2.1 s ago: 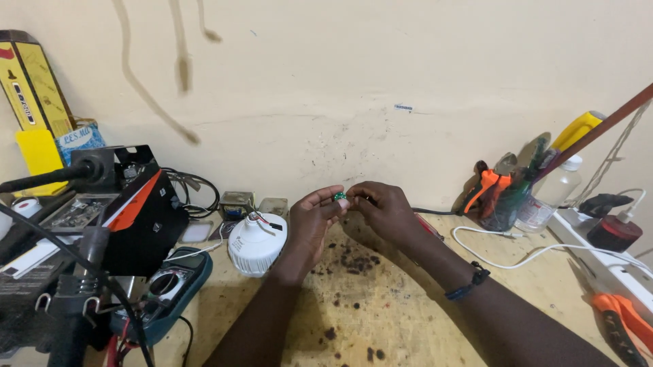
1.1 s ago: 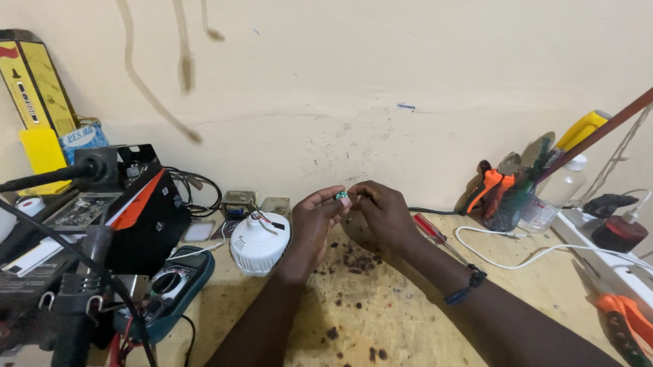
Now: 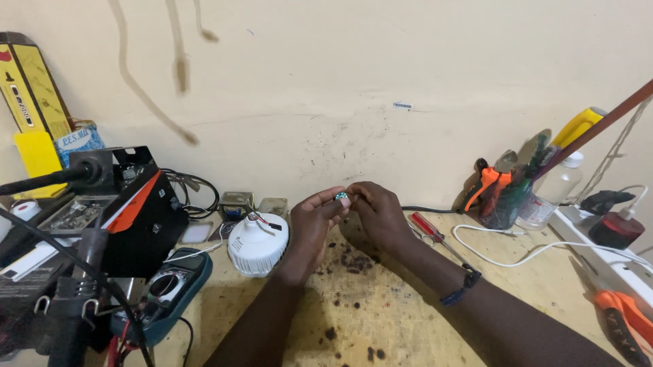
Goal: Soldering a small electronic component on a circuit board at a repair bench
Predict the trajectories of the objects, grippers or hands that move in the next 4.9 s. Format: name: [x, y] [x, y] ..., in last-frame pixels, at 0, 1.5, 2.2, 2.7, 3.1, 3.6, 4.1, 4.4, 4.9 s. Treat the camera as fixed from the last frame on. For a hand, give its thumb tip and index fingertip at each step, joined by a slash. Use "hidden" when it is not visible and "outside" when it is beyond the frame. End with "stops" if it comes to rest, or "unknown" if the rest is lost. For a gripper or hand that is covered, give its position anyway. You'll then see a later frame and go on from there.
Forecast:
left hand: [347, 199]/[342, 187] [340, 201]/[340, 184] [342, 203]/[342, 188] [339, 201]/[340, 188] [342, 202]/[341, 187] [339, 200]/[339, 187] [333, 195]/[338, 189] [331, 187]/[341, 189] [327, 187]/[340, 193]

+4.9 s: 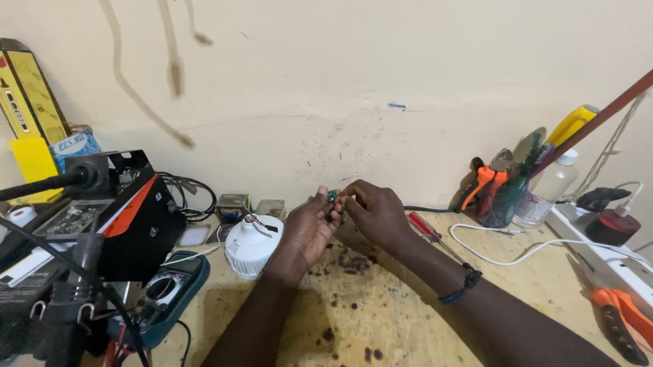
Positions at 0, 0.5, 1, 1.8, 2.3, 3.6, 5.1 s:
tiny component with thin wire leads: [344, 197] [346, 198] [346, 198] [346, 198] [349, 197] hidden [357, 171]
left hand: [323, 188]/[337, 194] [326, 188]/[338, 195] [326, 188]/[338, 194] [328, 190]/[339, 194] [329, 193]/[333, 191] [339, 199]/[338, 192] [328, 197]/[329, 190]
right hand: [346, 196]/[341, 199] [346, 198]/[344, 202] [345, 199]/[344, 202] [345, 199]/[343, 202] [350, 197]/[348, 197] [351, 201]/[342, 205] [367, 183]/[358, 179]

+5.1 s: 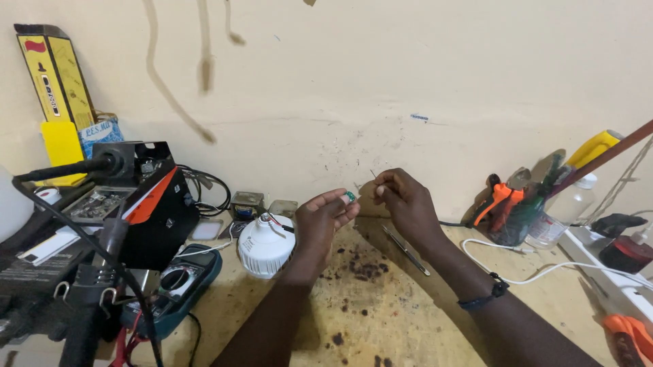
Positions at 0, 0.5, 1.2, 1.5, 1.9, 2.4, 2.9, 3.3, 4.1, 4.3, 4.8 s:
small green circuit board: [350, 197] [357, 206] [356, 210] [357, 210] [355, 210] stops
black corded soldering iron: [95, 164] [95, 164] [95, 164] [95, 164] [150, 129] [250, 67] [407, 169] [403, 194] [395, 199] stops
left hand: [344, 201]/[344, 194] [342, 212]/[345, 202] [350, 208]/[352, 206] [353, 207]/[353, 205] [351, 207]/[352, 209] [352, 215]/[354, 206] [352, 210]/[352, 201] [349, 210]/[349, 202] stops
right hand: [383, 190]/[375, 185] [238, 144]/[237, 148] [194, 209]/[192, 213] [185, 179]/[180, 175] [69, 183]/[59, 170] [265, 28]/[266, 41] [408, 159]/[427, 156] [396, 193]/[407, 184] [388, 200]/[393, 194] stops

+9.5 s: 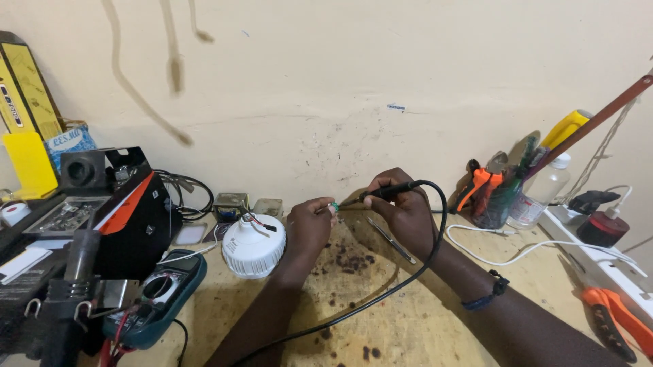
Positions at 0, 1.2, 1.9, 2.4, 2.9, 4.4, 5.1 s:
small green circuit board: [335, 206] [333, 205] [334, 199] [335, 197] [342, 198] [335, 229] [335, 191]
left hand: [330, 208]/[330, 200] [328, 208]/[331, 200] [328, 202]/[331, 191] [329, 200]/[330, 191] [337, 202]/[338, 189] [342, 234]/[337, 218] [335, 199]/[333, 184]
right hand: [363, 198]/[367, 193] [364, 200]/[367, 192] [367, 195]/[370, 192] [367, 195]/[370, 191] [365, 192]/[374, 189] [368, 188]/[382, 184] [368, 180]/[378, 179]

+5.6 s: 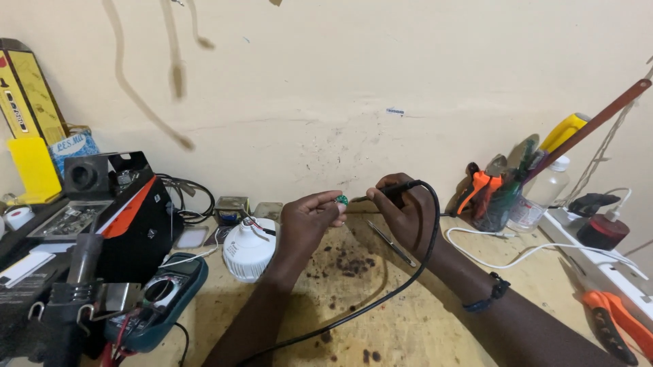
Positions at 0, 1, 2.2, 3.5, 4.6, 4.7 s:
small green circuit board: [343, 200] [344, 201] [347, 217] [354, 212] [331, 202] [332, 200]
black corded soldering iron: [380, 193] [378, 194] [15, 157] [64, 187] stops
left hand: [340, 207]/[339, 192] [343, 209]/[340, 193] [315, 221]/[331, 200] [351, 219]/[353, 206] [331, 205]/[330, 198] [332, 204]/[332, 197]
right hand: [368, 186]/[378, 183] [369, 188]/[376, 185] outside/[31, 156] [182, 214]/[191, 220] [359, 204]/[357, 202] [356, 198]/[357, 202]

